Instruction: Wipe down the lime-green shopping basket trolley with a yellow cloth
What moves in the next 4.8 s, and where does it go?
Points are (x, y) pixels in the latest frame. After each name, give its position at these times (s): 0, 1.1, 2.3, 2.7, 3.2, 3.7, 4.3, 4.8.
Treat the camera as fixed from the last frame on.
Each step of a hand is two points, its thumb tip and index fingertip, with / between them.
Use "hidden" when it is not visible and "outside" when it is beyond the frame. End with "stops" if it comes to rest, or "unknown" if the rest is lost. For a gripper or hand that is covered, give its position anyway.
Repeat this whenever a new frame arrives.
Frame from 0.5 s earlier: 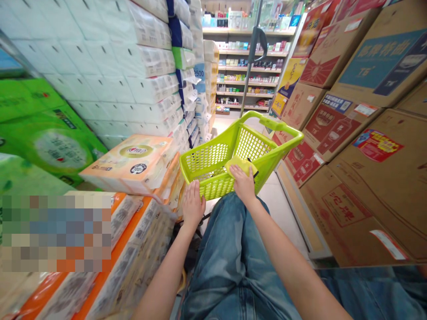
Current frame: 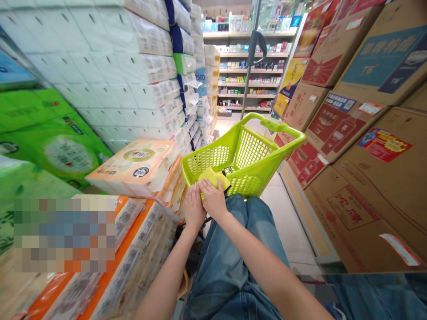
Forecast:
yellow cloth with black trim: (213, 180) (243, 169) (215, 180) (244, 169) (218, 178) (214, 180) (240, 171) (222, 176)
right hand: (203, 194)/(196, 183) (238, 182)/(229, 169) (207, 195)/(198, 185) (240, 182)/(230, 168) (216, 192)/(205, 182) (205, 193)/(199, 182) (232, 183)/(225, 170) (219, 189)/(209, 179)

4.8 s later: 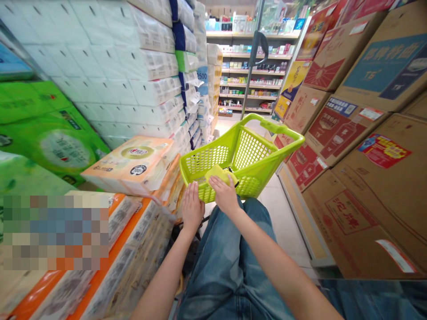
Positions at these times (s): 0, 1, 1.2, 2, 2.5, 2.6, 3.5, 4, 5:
yellow cloth with black trim: (221, 177) (242, 170) (229, 176) (223, 177) (242, 170) (239, 171) (237, 171) (212, 180) (212, 180)
right hand: (218, 190)/(208, 180) (237, 182)/(228, 170) (220, 188)/(213, 175) (213, 189)/(206, 177) (234, 183)/(226, 171) (229, 184)/(223, 172) (237, 185)/(226, 174) (204, 191)/(200, 179) (204, 195)/(197, 181)

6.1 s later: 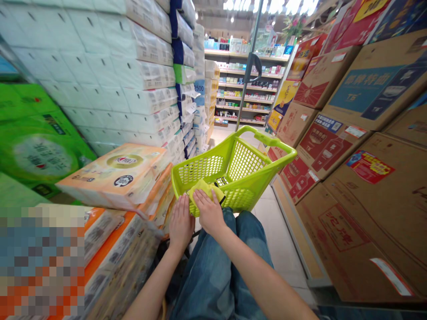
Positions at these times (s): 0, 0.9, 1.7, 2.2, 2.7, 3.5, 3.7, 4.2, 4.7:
yellow cloth with black trim: (206, 192) (211, 192) (213, 192) (212, 192) (239, 183) (240, 183) (219, 191) (238, 185) (207, 194)
right hand: (199, 207)/(192, 194) (206, 206)/(199, 192) (207, 205)/(200, 192) (199, 205)/(197, 190) (233, 195)/(225, 181) (234, 195)/(226, 181) (207, 203)/(203, 188) (233, 197)/(224, 183) (198, 208)/(192, 195)

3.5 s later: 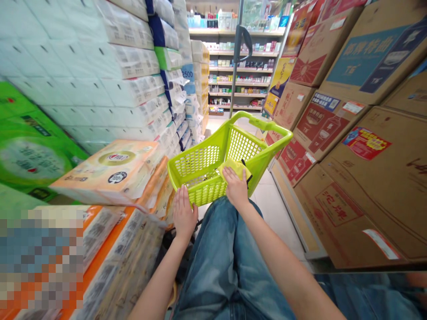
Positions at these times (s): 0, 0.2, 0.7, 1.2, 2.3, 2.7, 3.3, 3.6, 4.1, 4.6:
yellow cloth with black trim: (235, 171) (215, 180) (233, 172) (203, 184) (236, 170) (203, 183) (202, 185) (226, 173) (202, 184) (223, 175)
right hand: (230, 183)/(221, 169) (204, 192)/(199, 179) (229, 185)/(219, 172) (195, 198)/(188, 186) (229, 182)/(221, 168) (196, 198)/(187, 186) (193, 198)/(186, 185) (224, 186)/(213, 174) (190, 199)/(183, 187) (214, 186)/(208, 174)

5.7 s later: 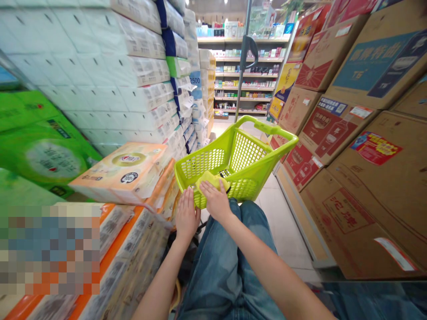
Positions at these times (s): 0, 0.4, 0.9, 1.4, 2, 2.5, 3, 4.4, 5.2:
yellow cloth with black trim: (212, 183) (223, 180) (240, 173) (241, 173) (287, 154) (284, 157) (283, 156) (289, 153) (285, 155)
left hand: (195, 206)/(193, 189) (199, 206)/(193, 189) (196, 207)/(193, 189) (231, 190)/(228, 169) (233, 188)/(235, 174) (232, 193)/(235, 177) (235, 192)/(235, 175) (237, 195)/(236, 174) (238, 195)/(236, 174)
right hand: (208, 197)/(198, 185) (213, 193)/(207, 180) (236, 185)/(225, 174) (234, 184)/(225, 174) (280, 166)/(272, 152) (277, 169)/(270, 154) (277, 168)/(271, 154) (282, 165)/(274, 153) (278, 167)/(270, 153)

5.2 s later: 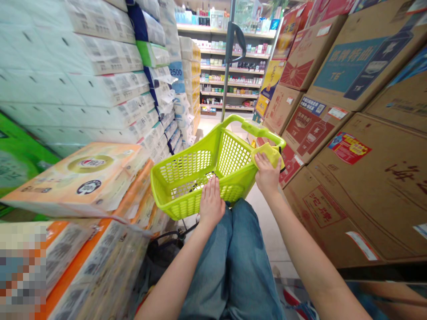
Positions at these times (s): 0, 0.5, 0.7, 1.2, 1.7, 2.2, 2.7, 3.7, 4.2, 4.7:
yellow cloth with black trim: (268, 156) (248, 166) (271, 155) (243, 169) (233, 174) (267, 159) (254, 163) (261, 160) (250, 166) (229, 175)
right hand: (261, 169)/(253, 155) (245, 180)/(233, 168) (265, 169)/(258, 154) (240, 183)/(228, 171) (226, 187)/(218, 175) (258, 170)/(250, 157) (253, 178)/(239, 167) (250, 172)/(245, 157) (246, 180)/(235, 167) (218, 188)/(212, 176)

